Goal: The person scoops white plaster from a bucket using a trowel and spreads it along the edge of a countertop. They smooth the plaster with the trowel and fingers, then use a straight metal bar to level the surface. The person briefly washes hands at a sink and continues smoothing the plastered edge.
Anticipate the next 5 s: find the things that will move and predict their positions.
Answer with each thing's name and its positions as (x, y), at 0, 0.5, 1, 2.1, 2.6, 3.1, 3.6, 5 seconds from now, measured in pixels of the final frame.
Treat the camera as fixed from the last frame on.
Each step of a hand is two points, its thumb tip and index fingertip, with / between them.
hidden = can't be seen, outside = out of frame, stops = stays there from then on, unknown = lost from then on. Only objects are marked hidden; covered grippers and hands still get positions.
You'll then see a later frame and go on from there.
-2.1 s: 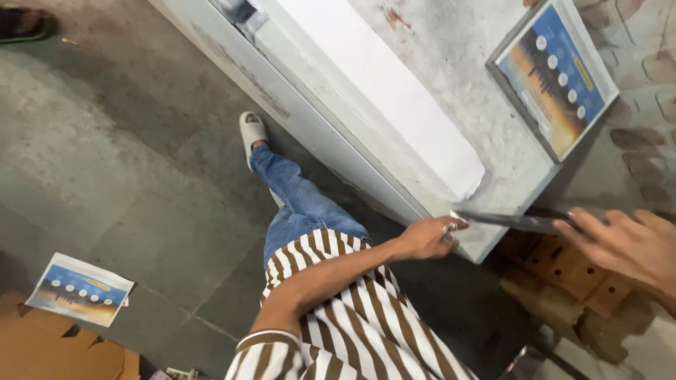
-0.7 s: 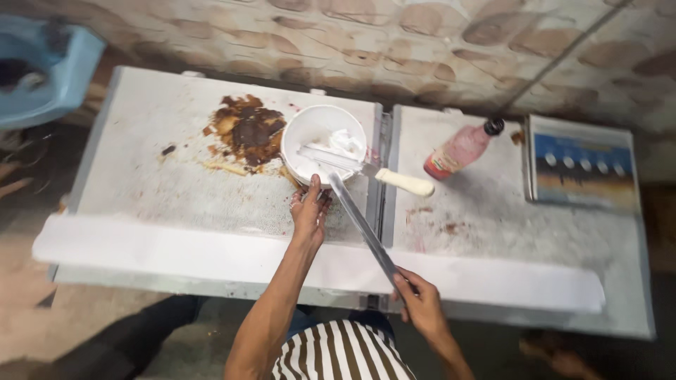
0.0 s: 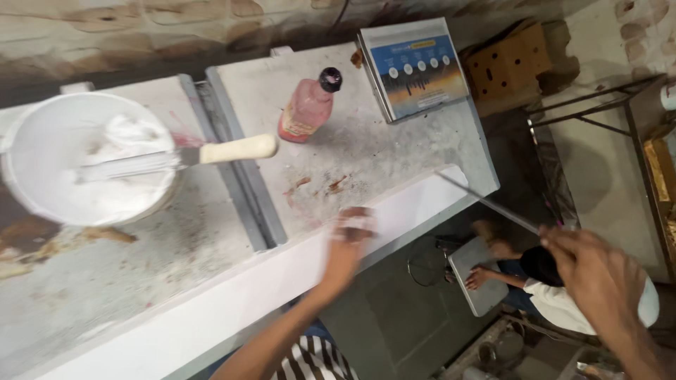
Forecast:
long metal knife: (496, 208) (506, 168) (502, 174) (417, 223) (374, 257) (313, 280) (240, 330) outside
left hand: (361, 225)/(359, 207) (511, 206)/(504, 168) (502, 204)/(495, 171) (424, 253)/(422, 220) (376, 287)/(376, 250) (318, 307)/(321, 272) (239, 367)/(249, 326) outside
right hand: (544, 246)/(547, 236) (534, 182)/(536, 178) (527, 182)/(529, 179) (441, 242)/(446, 232) (396, 275)/(405, 262) (329, 304)/(342, 289) (251, 375)/(270, 352) outside

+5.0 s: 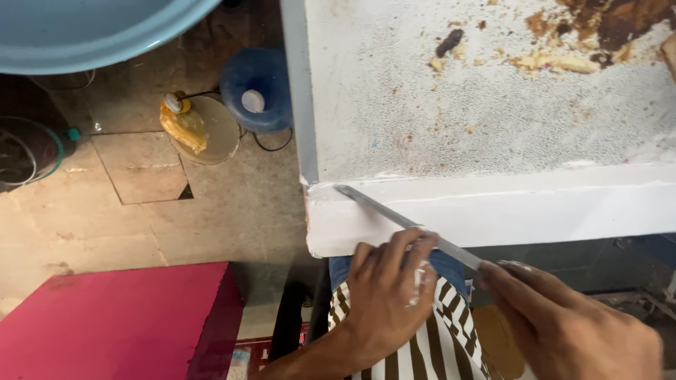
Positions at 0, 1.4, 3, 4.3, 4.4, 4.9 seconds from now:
long metal knife: (423, 232) outside hidden (330, 240) (323, 244) (317, 248)
left hand: (424, 273)/(427, 238) (577, 250)/(557, 226) (187, 307)/(192, 301) (211, 178)/(290, 163) (214, 177)/(290, 162) (221, 170)/(289, 159)
right hand: (497, 307)/(492, 276) (610, 77)/(616, 53) (234, 174)/(236, 170) (304, 339)/(317, 322) (301, 334)/(313, 323) (300, 333)/(309, 321)

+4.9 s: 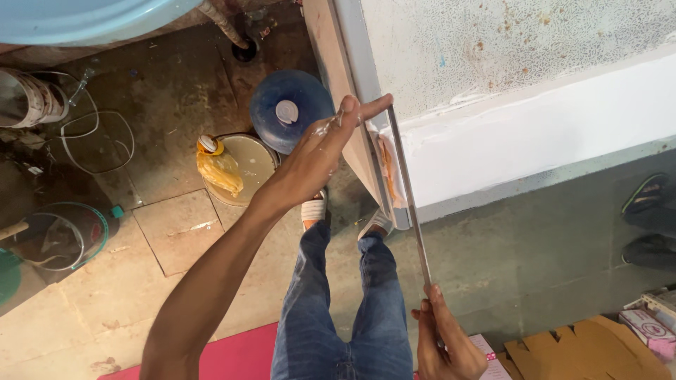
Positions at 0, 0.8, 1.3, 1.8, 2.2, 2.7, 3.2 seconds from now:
long metal knife: (412, 211) (407, 222) (422, 222) (417, 222) (531, 139) outside (318, 196)
white frosted cake end slice: (391, 171) (391, 171) (406, 167) (396, 174) (517, 72) outside outside
left hand: (345, 102)/(385, 101) (360, 186)/(376, 160) (379, 181)/(392, 155) (360, 179)/(384, 154) (470, 77)/(496, 44) outside (214, 234)/(207, 223)
right hand: (423, 307)/(433, 287) (432, 318)/(439, 294) (432, 301)/(440, 279) (427, 293)/(431, 275) (531, 245)/(539, 223) (651, 42)/outside (424, 248)/(383, 219)

